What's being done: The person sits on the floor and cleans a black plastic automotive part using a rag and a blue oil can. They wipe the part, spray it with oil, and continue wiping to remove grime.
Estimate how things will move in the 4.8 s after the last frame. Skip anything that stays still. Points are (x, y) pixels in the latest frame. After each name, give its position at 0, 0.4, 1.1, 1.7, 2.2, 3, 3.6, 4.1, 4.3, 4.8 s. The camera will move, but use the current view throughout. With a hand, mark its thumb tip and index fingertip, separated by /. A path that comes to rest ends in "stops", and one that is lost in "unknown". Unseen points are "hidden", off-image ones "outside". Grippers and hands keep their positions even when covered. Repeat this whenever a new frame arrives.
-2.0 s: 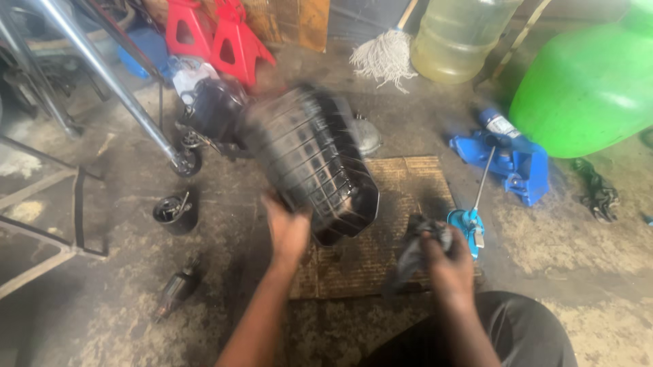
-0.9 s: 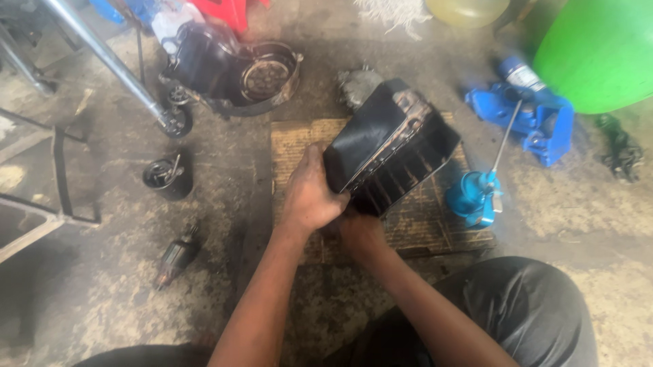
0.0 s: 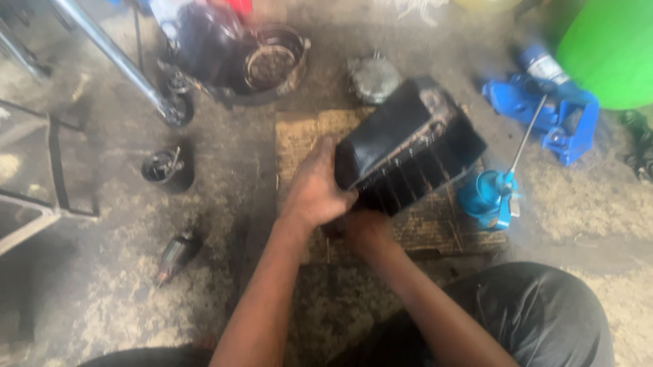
black ribbed plastic cover: (408, 148) (416, 157) (421, 167) (410, 157) (398, 155) (358, 138) (357, 128) (345, 147) (339, 133) (341, 134)
dark grey rag: (335, 228) (334, 230) (333, 232) (333, 232) (327, 230) (327, 210) (345, 146) (347, 112) (317, 197) (328, 144)
left hand: (351, 196)/(337, 140) (365, 198)/(353, 136) (362, 205)/(360, 142) (357, 198)/(346, 135) (347, 189)/(332, 139) (314, 179)/(290, 135) (321, 181)/(294, 136) (314, 190)/(294, 145) (305, 175)/(263, 140) (315, 192)/(297, 161)
right hand: (332, 233)/(346, 221) (342, 225)/(345, 211) (340, 232)/(338, 218) (336, 225)/(342, 214) (350, 242)/(342, 225) (325, 227)/(332, 194) (348, 160)/(356, 137) (343, 125)/(353, 102) (310, 209)/(319, 184) (336, 192)/(332, 160)

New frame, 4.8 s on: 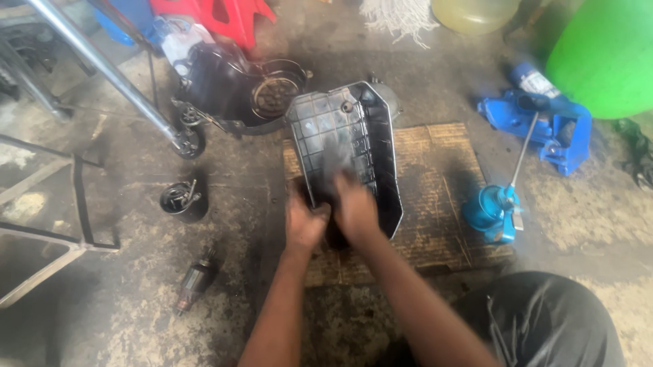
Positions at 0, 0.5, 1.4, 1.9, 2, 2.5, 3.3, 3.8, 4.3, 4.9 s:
black ribbed plastic cover: (345, 153) (375, 167) (312, 155) (328, 158) (335, 152) (318, 211) (325, 212) (325, 212) (322, 211) (319, 210)
dark grey rag: (335, 163) (341, 135) (384, 297) (360, 217) stops
light grey rag: hidden hidden hidden hidden hidden (349, 224) (371, 236) (386, 244) (389, 221) (353, 256)
left hand: (324, 208)/(306, 181) (343, 209)/(327, 176) (309, 182)/(260, 162) (321, 191)/(270, 161) (320, 196)/(277, 156) (327, 236)/(285, 211) (324, 247)/(295, 176) (324, 245)/(300, 177) (320, 246)/(297, 177) (323, 233)/(292, 171)
right hand: (343, 207)/(338, 177) (346, 142)/(346, 130) (432, 317)/(401, 290) (512, 293)/(507, 265) (518, 293)/(509, 271) (347, 226)/(348, 211) (344, 282)/(339, 275) (345, 266)/(350, 260) (345, 233)/(353, 228) (336, 230)/(341, 218)

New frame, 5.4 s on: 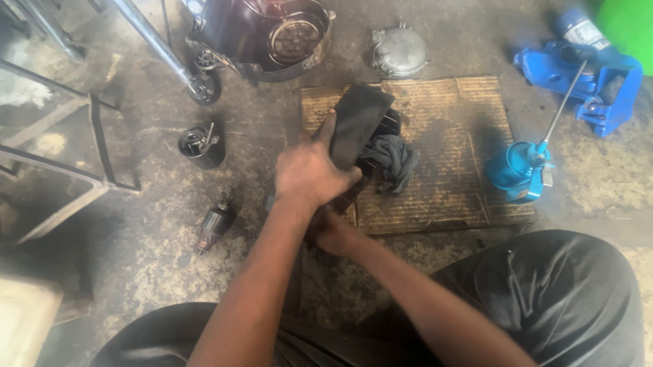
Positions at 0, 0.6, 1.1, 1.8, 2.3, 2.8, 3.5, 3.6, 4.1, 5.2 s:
black ribbed plastic cover: (352, 143) (363, 149) (368, 153) (352, 164) (385, 170) (405, 239) (377, 196) (366, 183) (400, 207) (409, 174)
light grey rag: (395, 198) (407, 188) (403, 218) (397, 269) (482, 205) (535, 162) (406, 274) (447, 244) (519, 239) (482, 254)
left hand: (357, 177)/(325, 110) (367, 181)/(341, 111) (371, 186)/(342, 114) (361, 171)/(306, 102) (329, 160)/(291, 119) (395, 228)/(344, 173) (356, 224)/(274, 163) (340, 212)/(260, 152) (367, 206)/(301, 169) (345, 237)/(319, 168)
right hand: (304, 227)/(298, 214) (350, 179)/(357, 171) (347, 207)/(348, 204) (396, 258)/(390, 251) (510, 193)/(504, 197) (497, 197)/(502, 176) (441, 265)/(430, 259) (508, 219)/(492, 213) (573, 213)/(567, 201) (557, 220)/(537, 207)

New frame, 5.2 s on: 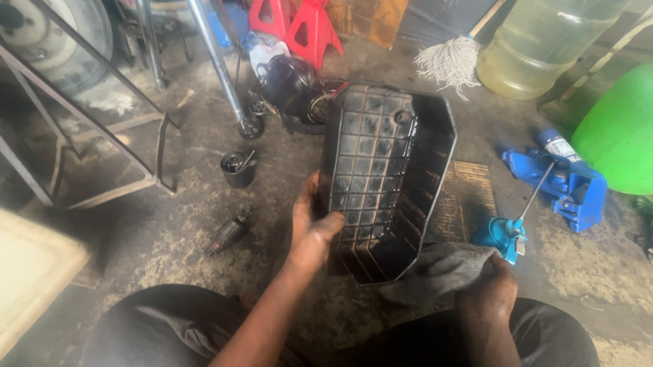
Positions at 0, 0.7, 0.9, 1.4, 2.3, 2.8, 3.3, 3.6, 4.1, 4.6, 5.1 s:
black ribbed plastic cover: (386, 181) (381, 167) (355, 167) (327, 157) (398, 193) (412, 206) (324, 141) (326, 132) (293, 100) (310, 122) (317, 113)
light grey rag: (439, 273) (400, 267) (410, 262) (335, 327) (367, 345) (386, 356) stops
blue oil can: (502, 240) (502, 240) (502, 240) (502, 240) (502, 240) (502, 240) (494, 240) (497, 247) (489, 208) (363, 308) (372, 271)
left hand: (336, 216)/(328, 170) (331, 219)/(326, 168) (312, 205)/(303, 169) (294, 200)/(298, 200) (363, 228)/(363, 225) (331, 205)/(326, 192) (276, 189)/(262, 170) (283, 187)/(264, 170) (261, 167)/(243, 161) (240, 145)/(236, 147) (243, 149)/(241, 152)
right hand: (495, 252)/(482, 242) (393, 260)/(404, 262) (383, 272)/(400, 259) (343, 328)/(338, 326) (445, 239)/(448, 233) (501, 229)/(511, 229) (525, 233)/(508, 234) (517, 241)/(501, 244) (519, 211)/(495, 221) (406, 269)/(408, 298) (418, 255)/(404, 279)

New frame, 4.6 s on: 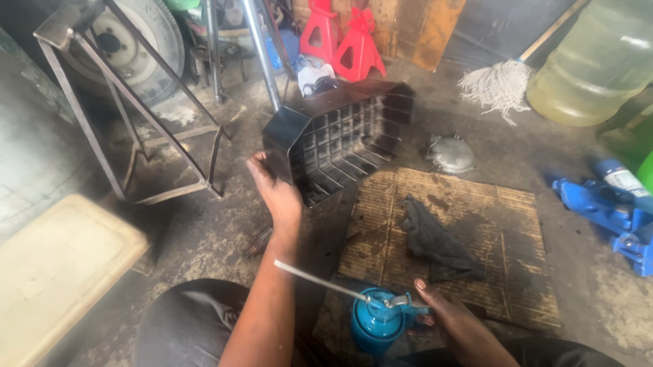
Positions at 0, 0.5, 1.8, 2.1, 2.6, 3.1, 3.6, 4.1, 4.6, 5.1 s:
black ribbed plastic cover: (339, 138) (346, 130) (349, 139) (347, 139) (349, 145) (348, 140) (355, 148) stops
blue oil can: (380, 320) (391, 284) (402, 279) (399, 280) (410, 276) (411, 278) (417, 278) (418, 275) (428, 274) (429, 274)
right hand: (423, 284)/(424, 315) (436, 270)/(422, 294) (448, 268)/(435, 291) (446, 270)/(428, 286) (455, 265)/(442, 285) (459, 265)/(448, 289) (465, 265)/(443, 282) (467, 264)/(445, 277) (470, 264)/(452, 282) (476, 262)/(453, 273)

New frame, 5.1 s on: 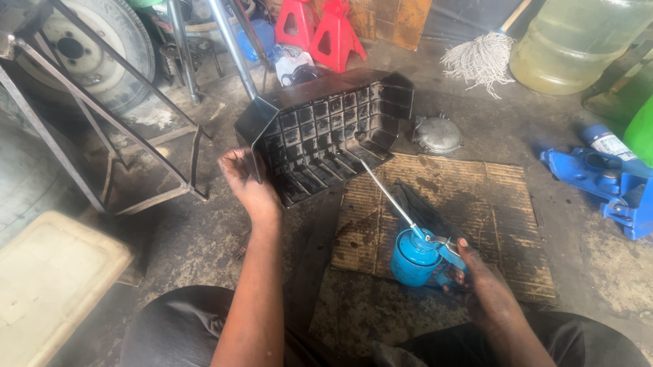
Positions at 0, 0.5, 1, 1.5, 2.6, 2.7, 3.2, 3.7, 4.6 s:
black ribbed plastic cover: (326, 135) (327, 137) (323, 134) (328, 138) (322, 114) (329, 101) (429, 191) (530, 163) (350, 132)
blue oil can: (418, 258) (427, 257) (430, 253) (436, 253) (495, 231) (491, 216) stops
left hand: (256, 152)/(246, 155) (256, 153)/(245, 154) (252, 154)/(240, 154) (256, 151)/(244, 154) (251, 155)/(243, 150) (265, 159)/(268, 151) (403, 259)/(416, 256) (434, 278)/(404, 200) (301, 189)/(286, 157)
right hand: (466, 241)/(445, 254) (469, 242)/(454, 260) (477, 239)/(463, 254) (479, 240)/(466, 249) (519, 228)/(505, 236) (524, 225)/(519, 227) (479, 222)/(501, 191) (574, 236)/(566, 185) (471, 294)/(478, 257)

